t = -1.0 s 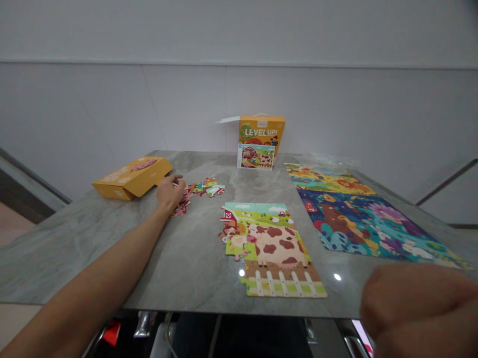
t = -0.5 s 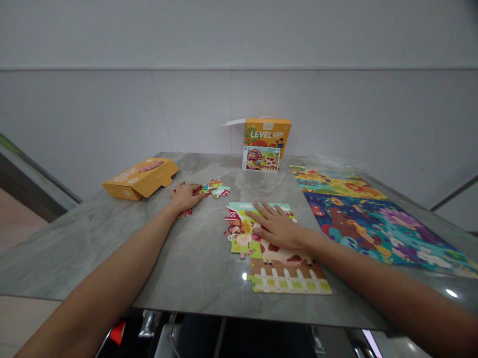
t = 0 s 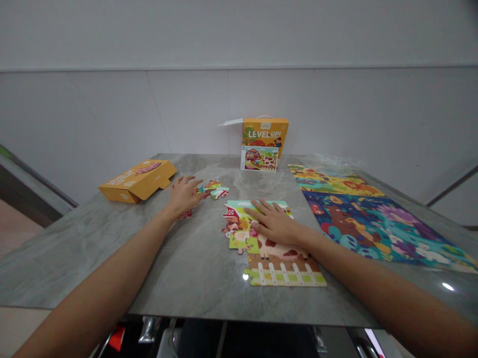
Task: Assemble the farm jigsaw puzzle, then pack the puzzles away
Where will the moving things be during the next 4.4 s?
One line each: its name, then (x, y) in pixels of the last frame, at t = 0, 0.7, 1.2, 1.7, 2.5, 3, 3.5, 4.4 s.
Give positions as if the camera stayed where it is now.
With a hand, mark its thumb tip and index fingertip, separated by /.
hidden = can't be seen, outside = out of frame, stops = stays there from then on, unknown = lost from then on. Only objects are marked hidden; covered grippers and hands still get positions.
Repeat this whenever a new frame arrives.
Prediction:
partly assembled farm puzzle: (276, 241) (276, 241) (276, 241) (276, 241) (276, 241) (276, 241) (276, 241) (283, 246)
green and cream puzzle piece: (239, 241) (228, 253) (235, 250) (233, 252) (212, 231) (201, 220) (196, 221) (196, 221)
left hand: (206, 194)/(205, 184) (226, 262)/(232, 251) (232, 264)/(246, 234) (228, 263)/(244, 244) (211, 239)/(225, 223) (205, 226)/(212, 216) (218, 206)/(218, 200) (210, 205)/(216, 203)
right hand: (253, 225)/(246, 210) (253, 226)/(246, 210) (253, 226)/(246, 210) (253, 225)/(246, 209) (253, 225)/(247, 210) (256, 225)/(250, 209) (255, 224)/(249, 209) (264, 233)/(256, 217)

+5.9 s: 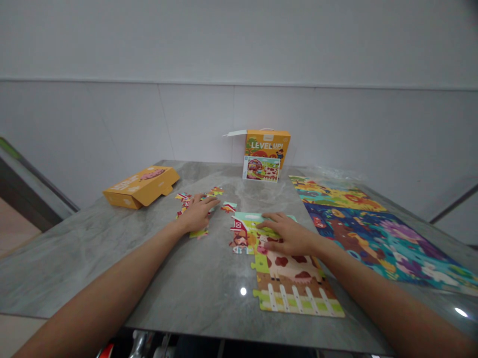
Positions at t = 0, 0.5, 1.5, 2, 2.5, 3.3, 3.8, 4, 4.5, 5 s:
barn roof puzzle piece: (229, 208) (226, 212) (228, 218) stops
left hand: (208, 214)/(222, 204) (223, 217)/(221, 217) (221, 220)/(230, 215) (221, 219)/(232, 218) (221, 219)/(233, 219) (185, 197)/(185, 193) (197, 206)/(190, 201) (197, 206)/(194, 203) (202, 215)/(210, 208) (202, 216)/(212, 209)

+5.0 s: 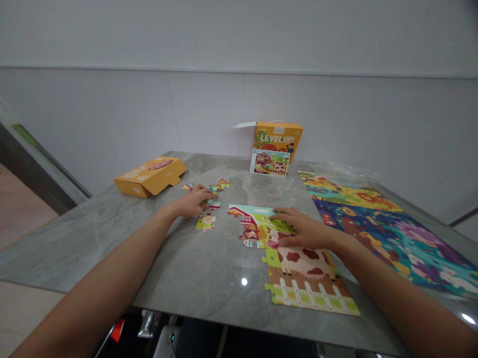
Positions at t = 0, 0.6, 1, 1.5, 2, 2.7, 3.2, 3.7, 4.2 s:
pale blue sky puzzle piece: (214, 205) (218, 206) (221, 207) (223, 207) (224, 202) stops
blue overalls puzzle piece: (214, 189) (214, 189) (214, 189) (214, 189) (214, 189) (214, 189) (236, 219) (242, 222) (258, 239)
left hand: (208, 207)/(218, 201) (218, 210)/(221, 203) (223, 209)/(227, 203) (224, 209)/(231, 207) (218, 201)/(223, 197) (213, 195)/(211, 185) (236, 230)/(239, 214) (233, 228)/(238, 218) (250, 249)/(258, 244)

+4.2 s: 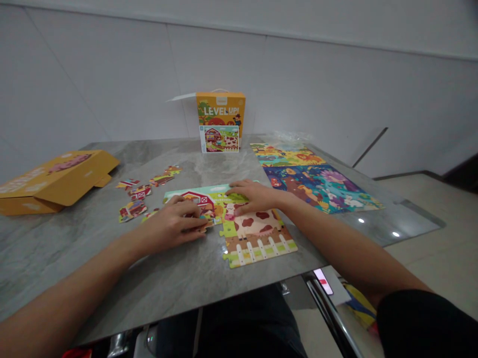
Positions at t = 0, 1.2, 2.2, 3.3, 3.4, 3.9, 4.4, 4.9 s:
green and cream puzzle piece: (152, 216) (152, 216) (152, 216) (143, 222) (144, 221) (141, 227) (115, 237) (115, 237)
blue overalls puzzle piece: (205, 221) (212, 232) (207, 221) (203, 215) stops
left hand: (203, 232)/(212, 224) (207, 244)/(220, 234) (209, 239)/(219, 231) (151, 227)/(154, 208) (153, 232)/(156, 211) (161, 219)/(162, 206) (148, 195)/(143, 191) (114, 196)/(105, 188)
right hand: (235, 215)/(226, 195) (235, 216)/(226, 194) (232, 211)/(226, 192) (229, 201)/(228, 188) stops

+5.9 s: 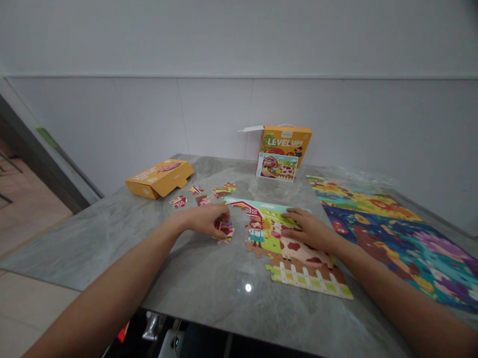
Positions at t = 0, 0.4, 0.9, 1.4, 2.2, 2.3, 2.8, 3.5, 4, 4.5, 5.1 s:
red and purple puzzle piece: (224, 228) (207, 223) (196, 228) stops
pink pig puzzle piece: (203, 201) (203, 201) (203, 201) (218, 205) (219, 231) stops
brown and yellow puzzle piece: (220, 193) (220, 193) (220, 193) (220, 193) (220, 193) (220, 193) (215, 197) (205, 215) stops
red barn window puzzle piece: (178, 202) (178, 202) (178, 202) (178, 202) (178, 202) (178, 202) (178, 202) (178, 202) (181, 203) (183, 210) hidden
left hand: (227, 240)/(226, 224) (206, 235)/(209, 223) (208, 203)/(202, 196) (223, 206)/(223, 199) (214, 202)/(216, 196) (212, 200)/(212, 200) (217, 203)/(213, 200) (196, 194)/(197, 190) (184, 206)/(180, 201) (189, 203)/(182, 206) (202, 224)/(207, 208)

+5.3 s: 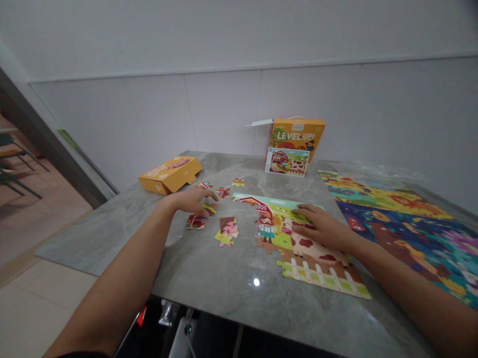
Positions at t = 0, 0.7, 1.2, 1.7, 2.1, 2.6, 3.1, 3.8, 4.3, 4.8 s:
red and purple puzzle piece: (196, 222) (196, 222) (196, 222) (203, 217) (201, 217) (192, 239) (194, 248) stops
pink pig puzzle piece: (229, 226) (225, 210) stops
pink and green puzzle piece: hidden hidden (198, 211) (198, 211) (198, 211) (198, 211) (199, 211) (192, 221) (193, 226) (193, 226)
left hand: (209, 218)/(218, 204) (220, 213)/(223, 204) (196, 204)/(195, 202) (205, 213)/(202, 209) (205, 222)/(203, 208) (193, 229)/(185, 225) (197, 219)/(198, 208) (193, 228)/(193, 215) (188, 211)/(186, 206) (188, 204)/(185, 200)

